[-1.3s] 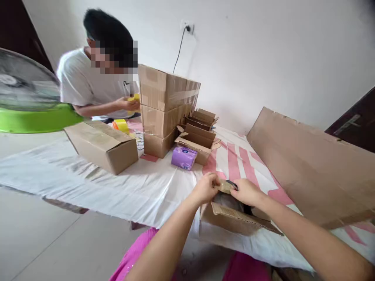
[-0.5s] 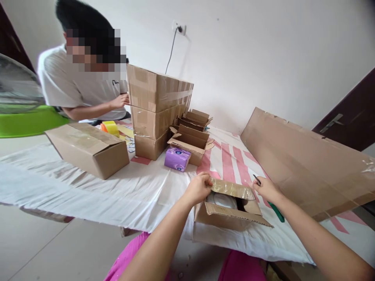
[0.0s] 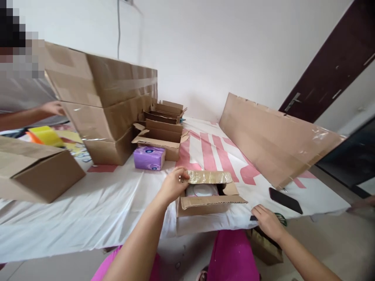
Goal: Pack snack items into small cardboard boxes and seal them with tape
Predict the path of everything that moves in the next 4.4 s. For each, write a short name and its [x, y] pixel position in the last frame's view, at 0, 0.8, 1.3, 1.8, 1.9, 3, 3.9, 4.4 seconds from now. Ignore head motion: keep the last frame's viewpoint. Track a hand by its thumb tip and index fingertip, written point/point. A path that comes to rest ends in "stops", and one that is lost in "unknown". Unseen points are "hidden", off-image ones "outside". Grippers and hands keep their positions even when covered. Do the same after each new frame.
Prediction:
green utility knife: [271, 218] [278, 230] [272, 232] [276, 225] [279, 226] [258, 206] stops
left hand: [185, 182]/[188, 179] [188, 183]/[188, 180] [188, 182]/[188, 180] [188, 182]/[189, 177] [189, 176]/[188, 172] [179, 196]/[179, 187] [174, 190]/[175, 189] [175, 188]/[173, 188]
right hand: [260, 217]/[253, 217] [263, 209]/[263, 208] [257, 212]/[258, 210] [258, 209]/[263, 212] [259, 207]/[262, 210] [232, 201]/[234, 207] [230, 204]/[232, 207] [234, 210]/[233, 206]

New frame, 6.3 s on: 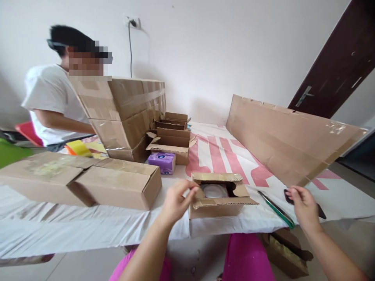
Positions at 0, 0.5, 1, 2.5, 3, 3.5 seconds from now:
small cardboard box with taped flaps: [218, 197] [217, 195] [220, 195] [215, 191] [187, 183] [195, 184]
pink wet wipes pack with white lid: [214, 191] [214, 191] [214, 191] [208, 187] [222, 201] [247, 227]
left hand: [196, 187]/[197, 189] [212, 206]/[208, 195] [195, 194]/[197, 195] [195, 213]/[189, 195] [174, 203]/[170, 185] [237, 252]/[213, 193]

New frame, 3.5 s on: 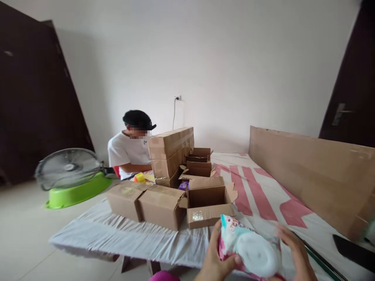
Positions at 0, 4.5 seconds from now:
small cardboard box with taped flaps: [209, 205] [205, 184]
open empty cardboard box: [197, 171] [206, 162]
left hand: [237, 263]/[225, 216] [194, 154]/[194, 154]

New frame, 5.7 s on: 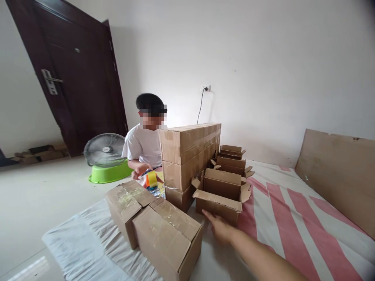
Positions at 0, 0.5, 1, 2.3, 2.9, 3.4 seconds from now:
small cardboard box with taped flaps: [219, 200] [233, 181] stops
pink wet wipes pack with white lid: hidden hidden hidden [246, 250] [253, 205] [219, 195]

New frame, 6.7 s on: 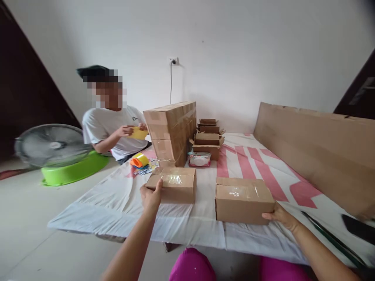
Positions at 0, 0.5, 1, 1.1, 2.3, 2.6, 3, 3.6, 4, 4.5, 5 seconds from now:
green utility knife: [333, 238] [330, 235] [315, 212] [306, 203] [285, 192] [308, 199] [308, 225] [312, 232] [316, 237] stops
small cardboard box sealed with shiny tape: [173, 186] [187, 187] stops
small taped cardboard box with notched flaps: [244, 201] [255, 208] [255, 205] [254, 204] [252, 201] [253, 201] [258, 208] [252, 209] [254, 206] [259, 207] [258, 205]
left hand: [161, 179]/[149, 183] [207, 207]/[203, 201] [248, 214]/[249, 205] [248, 214]/[249, 204] [247, 212]/[248, 203] [242, 212]/[242, 202] [231, 210]/[236, 209] [244, 231]/[249, 219] [246, 235]/[250, 219] [226, 209]/[225, 203] [228, 210]/[228, 207]
right hand: [262, 214]/[254, 195] [319, 229]/[312, 222] [313, 215]/[313, 208] [305, 207]/[305, 199] [298, 194]/[275, 193] [313, 202]/[301, 191] [303, 226]/[297, 215] [267, 222]/[255, 204] [269, 216]/[262, 183] [273, 216]/[264, 181] unknown

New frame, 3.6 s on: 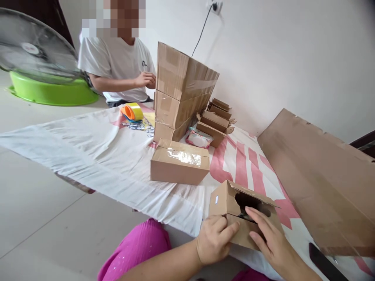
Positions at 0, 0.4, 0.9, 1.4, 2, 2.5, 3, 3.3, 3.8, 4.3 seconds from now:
small taped cardboard box with notched flaps: [245, 215] [245, 211] [246, 212] [246, 210] [247, 207] [261, 209] [261, 207] [261, 207] [258, 209] [252, 205]
small white label sticker: [216, 200] [216, 200] [216, 198] [215, 200] [214, 196] [254, 256] outside outside [313, 273] outside
left hand: [227, 233]/[238, 223] [227, 237]/[239, 224] [214, 202]/[215, 196] [214, 203]/[215, 199] [213, 199]/[211, 198] [239, 253]/[244, 252] [233, 227]/[236, 217] [233, 226]/[236, 215] [227, 218]/[235, 205] [225, 215]/[221, 195]
right hand: [255, 233]/[249, 211] [254, 224]/[261, 191] [260, 227]/[260, 189] unknown

